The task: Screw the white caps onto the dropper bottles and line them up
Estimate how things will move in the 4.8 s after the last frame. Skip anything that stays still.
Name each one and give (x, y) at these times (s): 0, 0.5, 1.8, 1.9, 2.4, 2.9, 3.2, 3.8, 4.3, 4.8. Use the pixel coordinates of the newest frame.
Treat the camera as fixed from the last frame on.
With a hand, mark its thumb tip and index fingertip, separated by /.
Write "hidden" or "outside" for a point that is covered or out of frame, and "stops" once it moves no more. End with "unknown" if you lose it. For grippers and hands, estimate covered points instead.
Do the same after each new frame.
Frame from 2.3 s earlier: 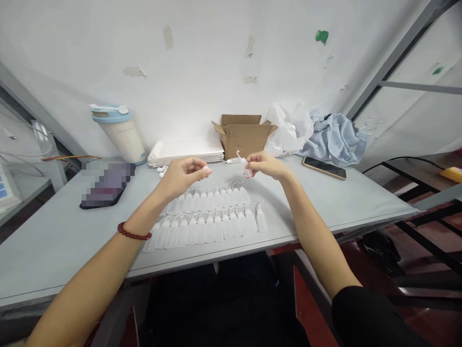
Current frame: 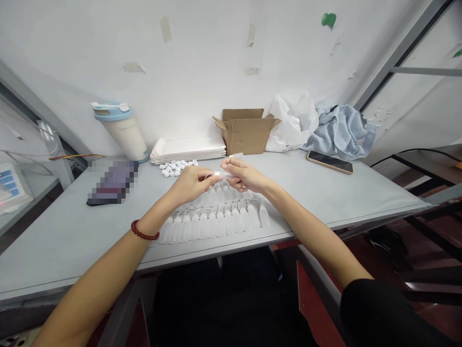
translucent dropper bottle: (229, 176) (228, 179) (226, 170) (226, 171) (232, 158) (235, 162) stops
translucent dropper bottle: (264, 217) (264, 217) (264, 217) (264, 217) (264, 217) (264, 217) (264, 217) (267, 207) (222, 165) (224, 170)
small white cap: (217, 174) (219, 179) (218, 171) (217, 173) (225, 158) (230, 162) (230, 165) (230, 165) hidden hidden
small white cap: hidden hidden hidden hidden (203, 171) (203, 171) (203, 171) (201, 170) (204, 160) (213, 168)
left hand: (222, 176)/(208, 190) (225, 179)/(215, 192) (220, 173)/(215, 188) (218, 176)/(210, 190) (202, 166)/(204, 166) (198, 170)/(207, 171) (200, 173)/(208, 174) (202, 171)/(204, 172) (208, 160)/(208, 157) (216, 165)/(214, 169)
right hand: (222, 165)/(227, 169) (220, 165)/(223, 170) (221, 166)/(220, 171) (219, 167)/(221, 173) (229, 157)/(229, 158) (237, 161)/(238, 158) (254, 162)/(258, 170) (271, 212)/(283, 223) (222, 163)/(223, 171) (225, 162)/(230, 172)

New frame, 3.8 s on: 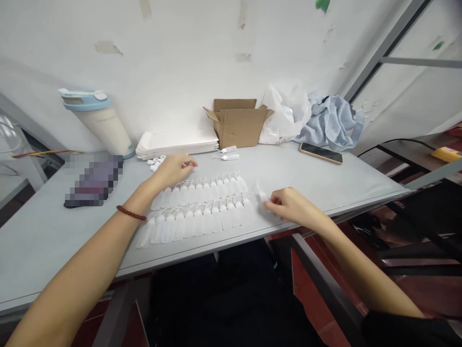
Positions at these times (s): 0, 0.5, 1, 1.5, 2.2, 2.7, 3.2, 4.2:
translucent dropper bottle: (263, 200) (215, 159) (218, 164) stops
small white cap: (193, 165) (195, 153) (205, 162) (205, 164) (204, 168) (208, 166) stops
left hand: (194, 166)/(196, 167) (199, 154)/(199, 150) (208, 159)/(206, 163) (209, 166)/(208, 166) (211, 173)/(208, 174) (213, 166)/(203, 181) (213, 169)/(204, 180) (211, 167)/(206, 179)
right hand: (267, 205)/(279, 215) (215, 156)/(217, 164) (218, 155)/(224, 166) (215, 157)/(227, 167) (213, 159)/(227, 169) (211, 163)/(213, 168) (212, 162)/(216, 172) (211, 159)/(218, 172)

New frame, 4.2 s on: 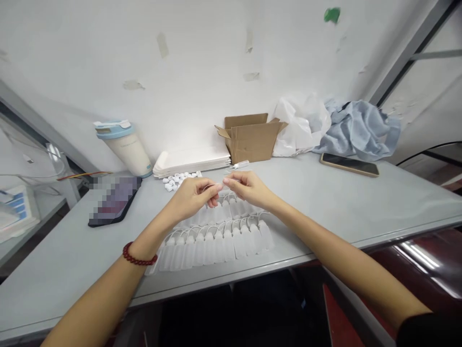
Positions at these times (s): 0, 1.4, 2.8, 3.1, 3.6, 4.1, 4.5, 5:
translucent dropper bottle: (228, 185) (244, 167) (245, 168) (245, 168) (245, 168) hidden hidden hidden
translucent dropper bottle: (255, 201) (255, 201) (255, 201) (257, 200) (258, 196) (226, 181) (228, 185) (227, 181)
small white cap: (220, 186) (236, 166) (239, 168) (239, 168) (239, 168) hidden hidden hidden
small white cap: hidden hidden (197, 174) (203, 178) (207, 179) (217, 177) (219, 180) (219, 181)
left hand: (222, 185)/(217, 197) (194, 182)/(201, 181) (204, 178)/(198, 182) (209, 177)/(203, 179) (212, 179)/(208, 179) (220, 177)/(220, 173) (221, 180)/(221, 180) (223, 184)/(222, 179)
right hand: (221, 177)/(229, 190) (245, 170)/(242, 165) (258, 190)/(266, 195) (260, 198)/(271, 202) (257, 191)/(267, 196) (227, 186)/(223, 193) (225, 188)/(228, 196) (224, 175)/(237, 184)

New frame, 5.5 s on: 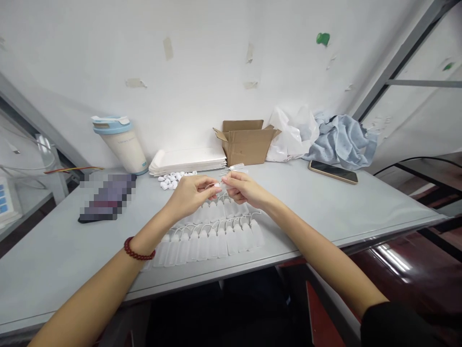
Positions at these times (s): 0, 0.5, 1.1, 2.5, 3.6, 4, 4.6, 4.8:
translucent dropper bottle: (227, 184) (228, 185) (226, 184) (228, 187) (240, 171) stops
small white cap: (217, 186) (220, 186) (218, 186) (220, 189) (232, 171) stops
left hand: (223, 188)/(220, 190) (225, 190)/(216, 203) (222, 189)/(217, 197) (221, 190)/(212, 206) (186, 177)/(190, 177) (194, 178)/(200, 174) (195, 182)/(199, 181) (196, 181)/(199, 175)
right hand: (221, 177)/(233, 184) (223, 176)/(235, 183) (222, 183)/(221, 184) (223, 180)/(225, 190) (247, 170)/(240, 163) (246, 168)/(240, 163) (243, 174)/(244, 179) (244, 184)/(252, 194)

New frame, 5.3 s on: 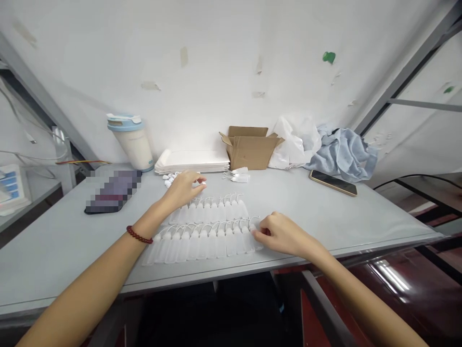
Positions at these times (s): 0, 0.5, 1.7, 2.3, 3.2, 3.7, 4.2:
translucent dropper bottle: (256, 236) (245, 193) (219, 187) (221, 184) (222, 186) (218, 187) (221, 182)
small white cap: (203, 182) (211, 183) (208, 185) (211, 182) stops
left hand: (205, 184)/(205, 183) (214, 184)/(213, 182) (214, 181)/(210, 185) (215, 179)/(211, 190) (216, 177)/(207, 193) (214, 187)/(213, 191) (213, 178)/(205, 194)
right hand: (258, 233)/(275, 239) (244, 195)/(253, 202) (217, 186)/(219, 187) (216, 185)/(219, 185) (214, 185)/(219, 185) (213, 191)/(220, 188) (216, 184)/(217, 180)

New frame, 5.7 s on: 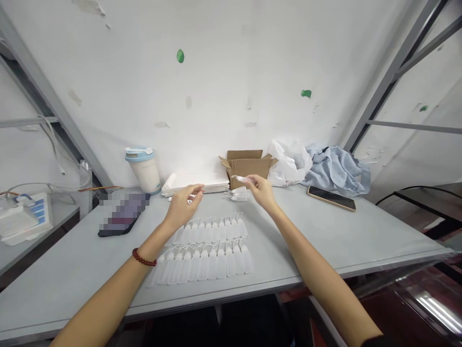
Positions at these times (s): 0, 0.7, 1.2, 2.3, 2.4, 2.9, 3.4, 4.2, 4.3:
translucent dropper bottle: (245, 180) (238, 194) (238, 193) (238, 190) hidden hidden hidden hidden hidden
translucent dropper bottle: (243, 228) (243, 228) (243, 228) (237, 202) (234, 197) (223, 205) (221, 207) stops
small white cap: (240, 178) (234, 193) (233, 192) hidden hidden hidden hidden hidden hidden
small white cap: hidden hidden (190, 208) (210, 205) (212, 203) (213, 199) (214, 201) (215, 206) (215, 206)
left hand: (203, 194)/(206, 190) (189, 209)/(191, 212) (190, 212)/(190, 215) (216, 207)/(214, 204) (216, 205)/(214, 201) (215, 201)/(214, 196) (218, 203)/(216, 200) (218, 205)/(217, 206) (219, 206)/(218, 209)
right hand: (244, 181)/(242, 182) (239, 203)/(238, 200) (241, 200)/(241, 199) (236, 206)/(242, 210) (233, 203)/(238, 206) (224, 213)/(221, 214) (222, 213)/(222, 218) (227, 213)/(224, 202) (227, 214)/(223, 203)

